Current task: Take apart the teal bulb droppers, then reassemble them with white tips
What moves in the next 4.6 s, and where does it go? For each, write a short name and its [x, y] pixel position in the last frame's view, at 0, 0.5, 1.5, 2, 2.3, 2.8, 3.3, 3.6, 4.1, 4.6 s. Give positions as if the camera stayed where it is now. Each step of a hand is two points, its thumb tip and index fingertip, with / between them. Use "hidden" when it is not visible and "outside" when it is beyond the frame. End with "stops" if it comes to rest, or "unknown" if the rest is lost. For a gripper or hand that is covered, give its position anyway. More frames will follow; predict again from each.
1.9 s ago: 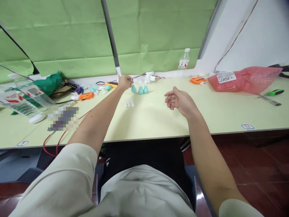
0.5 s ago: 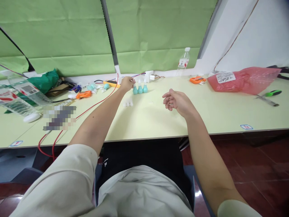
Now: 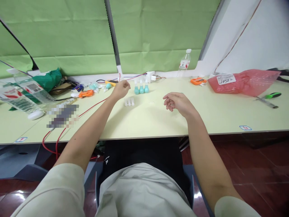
white dropper tip: [133, 102] [133, 103] [146, 107] [144, 100] [145, 98] [146, 99] [146, 100] stops
left hand: [128, 88]/[130, 88] [134, 101]/[134, 101] [144, 110]/[145, 110] [142, 104]/[146, 102] [144, 103]/[146, 101] [145, 103]/[147, 102] [144, 103]/[148, 102] [145, 103]/[148, 103] [144, 102]/[148, 104] [144, 101]/[148, 105]
right hand: [165, 94]/[165, 100] [167, 100]/[167, 102] unknown

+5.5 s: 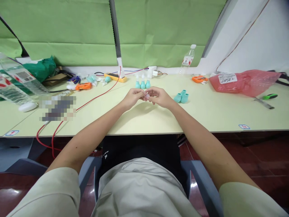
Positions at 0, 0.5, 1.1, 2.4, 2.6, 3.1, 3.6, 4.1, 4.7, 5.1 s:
white dropper tip: [147, 96] [147, 95] [146, 95] [150, 93] [148, 93] [149, 93] [149, 94] [149, 97] [143, 91] [142, 93]
left hand: [148, 93]/[148, 97] [146, 94]/[146, 96] [146, 92]/[146, 96] [152, 92]/[152, 97] [152, 93]/[152, 98] [152, 93]/[152, 97] [150, 87]/[148, 97] [152, 92]/[148, 100] [144, 92]/[144, 92] [133, 94]/[137, 92]
right hand: [145, 99]/[145, 94] [145, 97]/[144, 97] [145, 94]/[145, 98] [148, 91]/[150, 92] [149, 93]/[151, 93] [149, 92]/[150, 93] [150, 90]/[149, 94] [147, 94]/[152, 98] [150, 96]/[150, 96] [158, 95]/[158, 94]

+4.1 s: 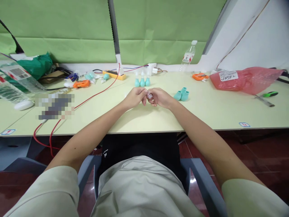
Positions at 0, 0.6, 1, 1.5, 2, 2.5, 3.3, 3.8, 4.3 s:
white dropper tip: [149, 95] [143, 88] [142, 90] [141, 93] [140, 95] [140, 92] [145, 89] [145, 91] [146, 91]
left hand: [152, 90]/[148, 98] [144, 89]/[144, 90] [133, 92]/[137, 89] [133, 98]/[138, 96] [141, 96]/[141, 96] [144, 92]/[142, 91] [146, 90]/[143, 89] [146, 92]/[143, 90] [148, 93]/[145, 92]
right hand: [146, 92]/[151, 96] [149, 94]/[150, 94] [158, 92]/[157, 92] [159, 96]/[158, 94] [156, 93]/[154, 94] [155, 91]/[153, 93] [145, 89]/[148, 89] [143, 92]/[148, 91] [145, 93]/[150, 92]

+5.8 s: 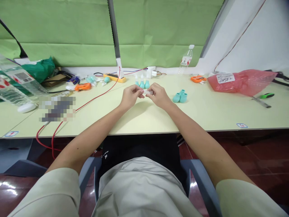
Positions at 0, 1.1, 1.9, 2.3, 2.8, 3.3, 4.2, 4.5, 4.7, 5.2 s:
teal rubber bulb: [176, 98] [176, 98] [157, 94] [152, 89] [152, 92] [151, 96] [152, 99] [153, 99] [153, 100] [149, 97]
white dropper tip: [145, 93] [145, 92] [137, 90] [142, 89] [145, 90] [146, 94] [145, 99] [146, 99] [146, 96] [144, 88]
left hand: [145, 90]/[142, 92] [145, 87]/[141, 90] [139, 81]/[136, 87] [139, 83]/[135, 87] [143, 88]/[139, 90] [148, 94]/[145, 95] [142, 100]/[148, 101] [144, 100]/[149, 101] [149, 97]/[149, 98] [148, 95]/[147, 85]
right hand: [148, 95]/[149, 94] [143, 90]/[146, 93] [161, 94]/[158, 90] [147, 93]/[149, 93] [150, 96]/[150, 96] [151, 97]/[151, 97] [149, 102]/[154, 102] [149, 106]/[152, 106] [147, 107]/[149, 106] [143, 103]/[147, 101]

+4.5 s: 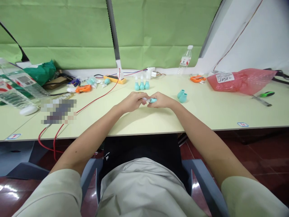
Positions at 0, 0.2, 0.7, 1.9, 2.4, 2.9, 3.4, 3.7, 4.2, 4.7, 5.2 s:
teal rubber bulb: [153, 100] [153, 101] [151, 97] [151, 84] [149, 85] [150, 86] [152, 84] stops
white dropper tip: [146, 99] [146, 97] [145, 89] [154, 78] stops
white dropper tip: hidden hidden hidden [130, 99] [130, 99] [130, 99] [130, 99] [130, 99] [130, 99] [130, 95] [139, 99]
left hand: [145, 101]/[149, 101] [149, 98]/[149, 99] [149, 96]/[146, 86] [123, 88]/[124, 88] [124, 88]/[125, 88] [125, 92]/[128, 90] [128, 98]/[131, 94] [127, 98]/[132, 94] [127, 97]/[132, 96] [130, 91]/[131, 91] [141, 99]/[142, 100]
right hand: [149, 107]/[152, 106] [147, 108]/[149, 107] [143, 104]/[147, 102] [154, 88]/[154, 85] [152, 88]/[152, 86] [154, 89]/[153, 84] [157, 91]/[157, 86] [159, 96]/[156, 93] [157, 97]/[153, 96] [156, 97]/[152, 96] [153, 97]/[152, 99]

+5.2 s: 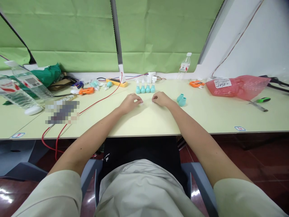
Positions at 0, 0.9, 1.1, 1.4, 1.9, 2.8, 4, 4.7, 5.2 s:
white dropper tip: hidden hidden hidden hidden [137, 99] [143, 95] [143, 96] [142, 101] [142, 102]
left hand: [142, 101]/[143, 103] [142, 100]/[141, 102] [143, 107]/[142, 102] [135, 103]/[138, 98] [137, 100]/[138, 100] [144, 98]/[140, 97] [144, 98]/[141, 97] [142, 100]/[145, 103] [140, 101]/[145, 104]
right hand: [154, 100]/[153, 102] [151, 98]/[150, 98] [151, 99]/[150, 99] [151, 99]/[150, 99] [147, 97]/[148, 96] [143, 97]/[146, 96] [142, 98]/[147, 97] [157, 92]/[156, 93] [158, 92]/[156, 93]

